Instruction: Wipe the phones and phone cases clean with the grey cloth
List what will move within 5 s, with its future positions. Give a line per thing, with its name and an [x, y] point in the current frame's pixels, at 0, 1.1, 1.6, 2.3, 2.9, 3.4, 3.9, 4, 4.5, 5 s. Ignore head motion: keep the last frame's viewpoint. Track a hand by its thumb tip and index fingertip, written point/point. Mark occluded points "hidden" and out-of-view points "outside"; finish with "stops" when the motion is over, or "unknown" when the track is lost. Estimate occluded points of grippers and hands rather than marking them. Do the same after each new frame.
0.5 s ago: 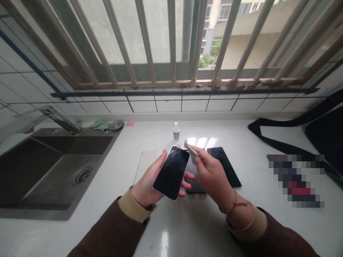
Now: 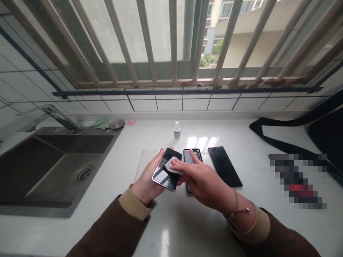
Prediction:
pink smartphone: [167, 168] [164, 166] [164, 162] [163, 162] [166, 153] [180, 159] [180, 161] [180, 161] [187, 176] [190, 174]
grey cloth: [172, 166] [170, 176] [184, 169] [167, 188] [187, 182] [178, 180] [178, 181] [178, 182] [187, 161] [198, 165]
left hand: [166, 150]/[178, 151] [165, 148]/[174, 146] [161, 147]/[177, 152] [162, 149]/[176, 150] [175, 158]/[162, 136] [189, 173]/[185, 158] [188, 176]/[174, 149] [188, 177]/[172, 146] [175, 157]/[185, 151] [158, 154]/[200, 161]
right hand: [186, 175]/[170, 169] [184, 181]/[170, 180] [196, 171]/[186, 162] [185, 195]/[168, 194] [193, 171]/[183, 173] [184, 175]/[176, 175] [181, 173]/[172, 173] [181, 173]/[172, 173] [194, 158]/[185, 157] [200, 153]/[190, 156]

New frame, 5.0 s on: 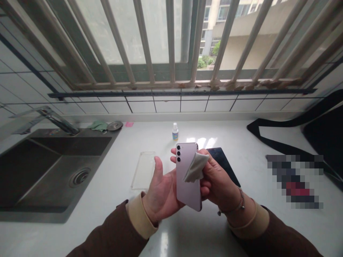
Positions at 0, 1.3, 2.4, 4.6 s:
pink smartphone: [188, 176] [183, 177] [179, 174] [169, 168]
grey cloth: [196, 167] [202, 144] [190, 152] [171, 159]
left hand: [155, 156]/[198, 163] [172, 159]/[200, 174] [174, 159]/[177, 148] [166, 152]/[172, 144]
right hand: [198, 156]/[187, 158] [208, 150]/[202, 140] [196, 159]/[188, 144] [183, 174]/[167, 165]

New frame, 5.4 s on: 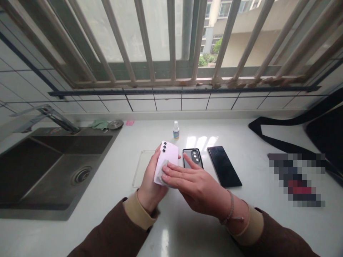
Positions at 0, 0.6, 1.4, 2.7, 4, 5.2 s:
pink smartphone: [166, 163] [168, 163] [170, 163] [171, 165] [151, 156] [151, 159]
grey cloth: [164, 172] [157, 179] [158, 178] [182, 159] [171, 175] [163, 192]
right hand: [180, 183]/[162, 179] [173, 195]/[156, 188] [175, 194]/[158, 188] [185, 164]/[176, 154] [172, 173]/[164, 169] [168, 191]/[156, 188]

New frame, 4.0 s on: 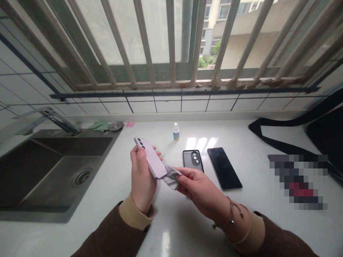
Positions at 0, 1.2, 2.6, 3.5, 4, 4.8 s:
pink smartphone: [151, 158] [152, 161] [162, 162] [155, 166] stops
grey cloth: [171, 177] [163, 194] [184, 164] [182, 164] [181, 167] [185, 165]
black-rimmed translucent phone case: [193, 163] [193, 163] [190, 177] [184, 184] [180, 186] [185, 181]
left hand: [141, 149]/[147, 145] [155, 162]/[147, 158] [169, 160]/[160, 153] [181, 169]/[185, 162] [182, 175]/[187, 166] [180, 169]/[180, 152]
right hand: [172, 175]/[164, 170] [168, 193]/[156, 190] [190, 163]/[184, 159] [186, 161]/[179, 159] [183, 164]/[177, 163] [189, 162]/[182, 158]

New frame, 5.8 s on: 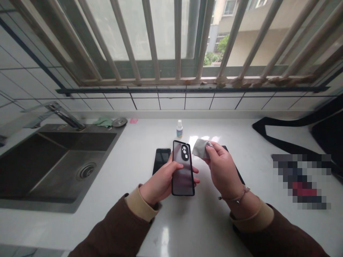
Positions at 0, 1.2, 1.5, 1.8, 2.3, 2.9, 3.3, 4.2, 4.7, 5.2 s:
grey cloth: [201, 149] [186, 163] [186, 162] [185, 165] [198, 151] [179, 160] [185, 165] [188, 154] [172, 175] [173, 177]
black-rimmed translucent phone case: [183, 168] [172, 162] [171, 162] [174, 163] [175, 166] [182, 176] [173, 165] [187, 186] [172, 165] [169, 164]
left hand: [185, 165]/[187, 155] [184, 159]/[183, 151] [183, 157]/[181, 152] [185, 159]/[184, 155] [175, 152]/[184, 160] [175, 149]/[188, 159] [161, 143]/[181, 155] [182, 159]/[198, 171] [163, 145]/[179, 156] [159, 146]/[177, 156]
right hand: [205, 144]/[199, 143] [187, 159]/[187, 154] [192, 152]/[189, 152] [187, 157]/[185, 158] [201, 146]/[198, 148] [183, 174]/[170, 166] [193, 161]/[185, 157] [187, 165]/[179, 162] [174, 192]/[168, 195] [173, 191]/[172, 192]

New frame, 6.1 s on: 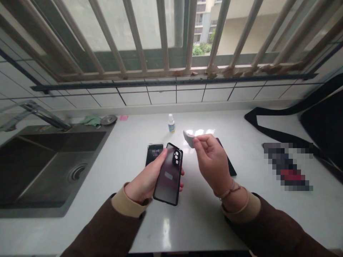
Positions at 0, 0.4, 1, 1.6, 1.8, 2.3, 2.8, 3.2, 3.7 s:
grey cloth: [189, 138] [163, 165] [187, 138] [164, 176] [174, 173] [183, 148] [184, 146] [179, 152] [174, 157]
black-rimmed translucent phone case: [168, 174] [164, 163] [167, 171] [156, 157] [160, 161] [164, 184] [167, 169] [162, 160] [157, 159]
left hand: [167, 149]/[182, 166] [156, 145]/[174, 149] [164, 146]/[180, 157] [147, 140]/[166, 149] [153, 142]/[169, 149] [168, 152]/[187, 173] [161, 145]/[182, 157] [149, 141]/[173, 147] [143, 139]/[164, 142]
right hand: [192, 143]/[190, 143] [170, 175]/[167, 178] [191, 147]/[187, 146] [170, 181]/[168, 182] [182, 157]/[182, 161] [191, 145]/[189, 150] [191, 142]/[190, 147] [184, 149]/[183, 153] [180, 150]/[181, 156]

